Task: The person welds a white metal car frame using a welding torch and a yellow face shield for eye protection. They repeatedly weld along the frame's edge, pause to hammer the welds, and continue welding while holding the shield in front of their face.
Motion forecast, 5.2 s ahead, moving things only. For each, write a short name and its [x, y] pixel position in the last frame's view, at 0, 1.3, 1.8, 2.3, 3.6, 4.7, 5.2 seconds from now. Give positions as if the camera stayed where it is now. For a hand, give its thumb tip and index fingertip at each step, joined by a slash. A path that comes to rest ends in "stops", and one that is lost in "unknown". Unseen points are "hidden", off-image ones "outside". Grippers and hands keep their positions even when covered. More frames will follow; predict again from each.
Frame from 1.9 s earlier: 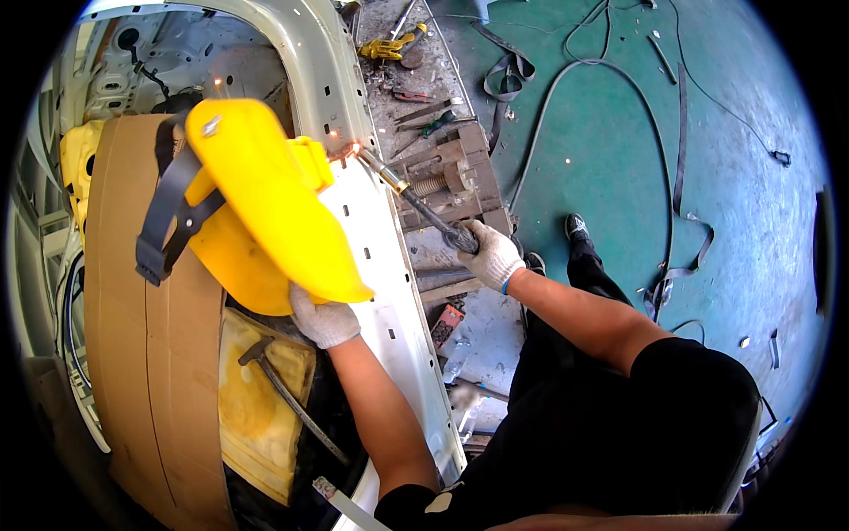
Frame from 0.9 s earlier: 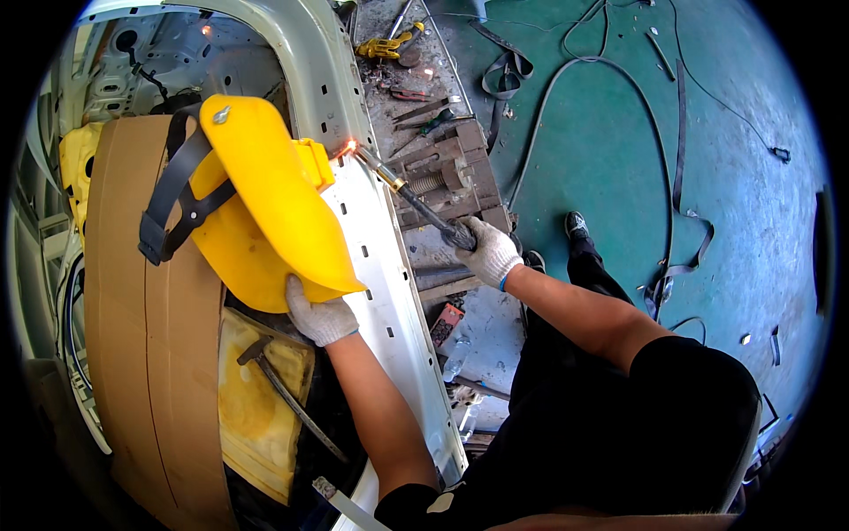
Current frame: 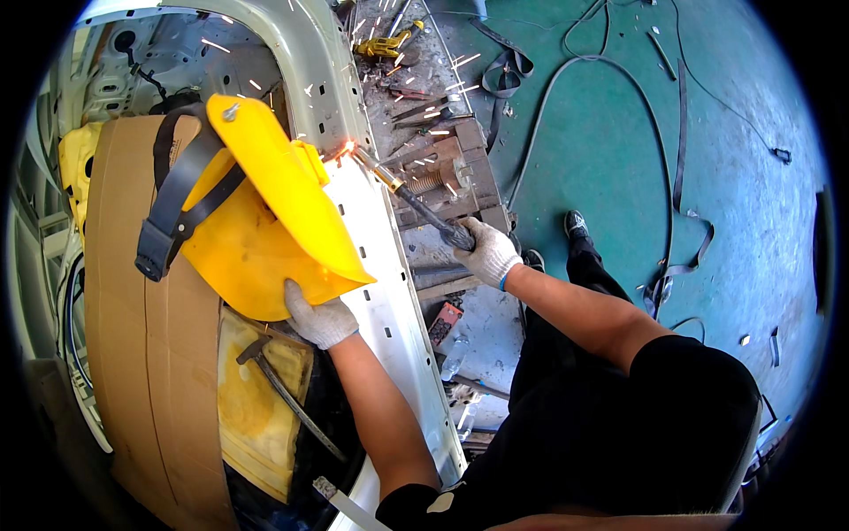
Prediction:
yellow welding face shield: [263, 212] [195, 256] [277, 225] [300, 202] [330, 184] [344, 176] [247, 298]
welding torch with black handle: [417, 203] [417, 202] [417, 204] [431, 217] [470, 237] hidden [417, 210]
left hand: [286, 283]/[281, 264] [272, 304]/[254, 290] [312, 298]/[300, 279] [326, 291]/[307, 278] [344, 272]/[321, 261] [358, 271]/[338, 261] [329, 334]/[314, 322]

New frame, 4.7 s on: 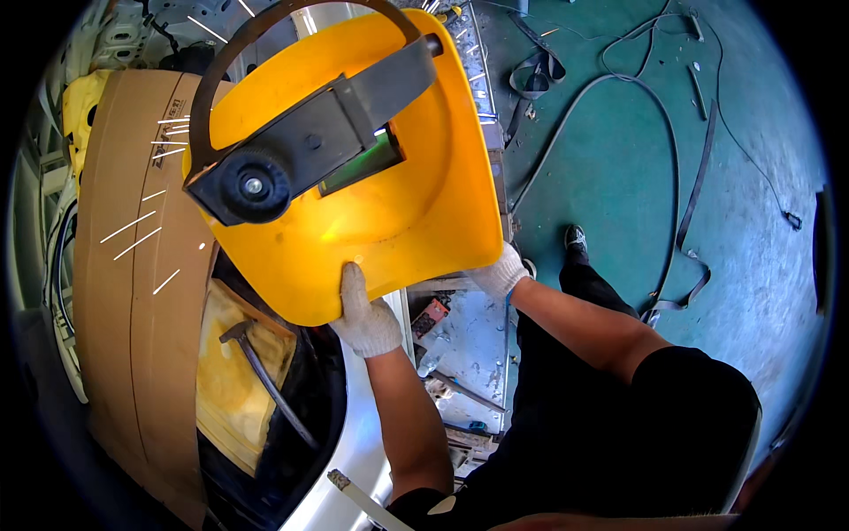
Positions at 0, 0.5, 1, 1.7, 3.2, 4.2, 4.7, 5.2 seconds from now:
yellow welding face shield: [352, 170] [236, 287] [235, 273] [238, 270] [354, 159] [339, 183] [246, 249] [294, 211]
welding torch with black handle: hidden [421, 209] [419, 213] [419, 214] hidden [476, 247] [421, 213] [426, 214]
left hand: [352, 272]/[333, 257] [315, 334]/[301, 316] [300, 335]/[297, 315] [296, 327]/[293, 300] [341, 282]/[316, 238] [337, 296]/[312, 258] [292, 336]/[272, 304] [316, 318]/[294, 282]

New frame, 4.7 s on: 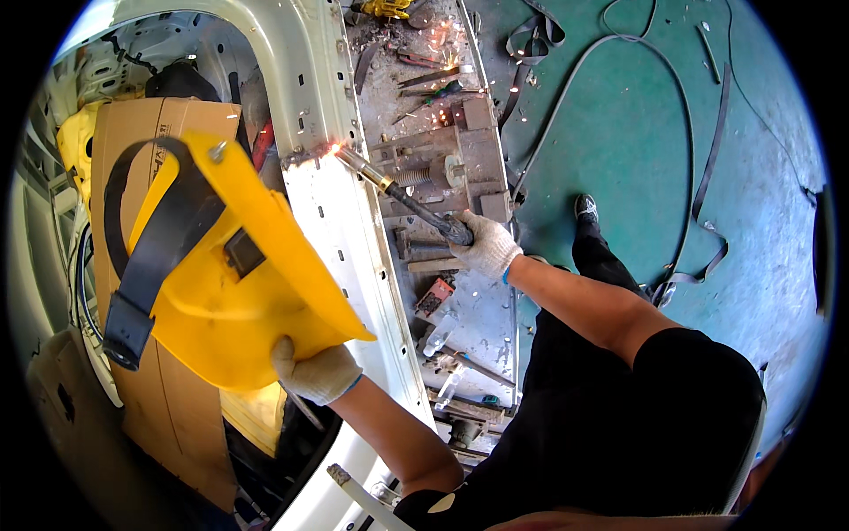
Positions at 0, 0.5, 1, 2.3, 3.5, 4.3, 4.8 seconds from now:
yellow welding face shield: [236, 265] [273, 225] [259, 237] [300, 214] [267, 252] [234, 277] [304, 211]
welding torch with black handle: [409, 202] [414, 202] [409, 204] [442, 234] [403, 207] [401, 210] [422, 228]
left hand: [283, 339]/[267, 309] [301, 323]/[283, 288] [296, 330]/[278, 295] [312, 319]/[293, 284] [300, 340]/[284, 308] [280, 345]/[269, 318] [309, 306]/[293, 271]
right hand: [454, 247]/[452, 223] [455, 246]/[456, 226] [451, 250]/[451, 223] [448, 252]/[451, 229] [448, 251]/[450, 229] [440, 258]/[447, 233] [439, 256]/[447, 237]

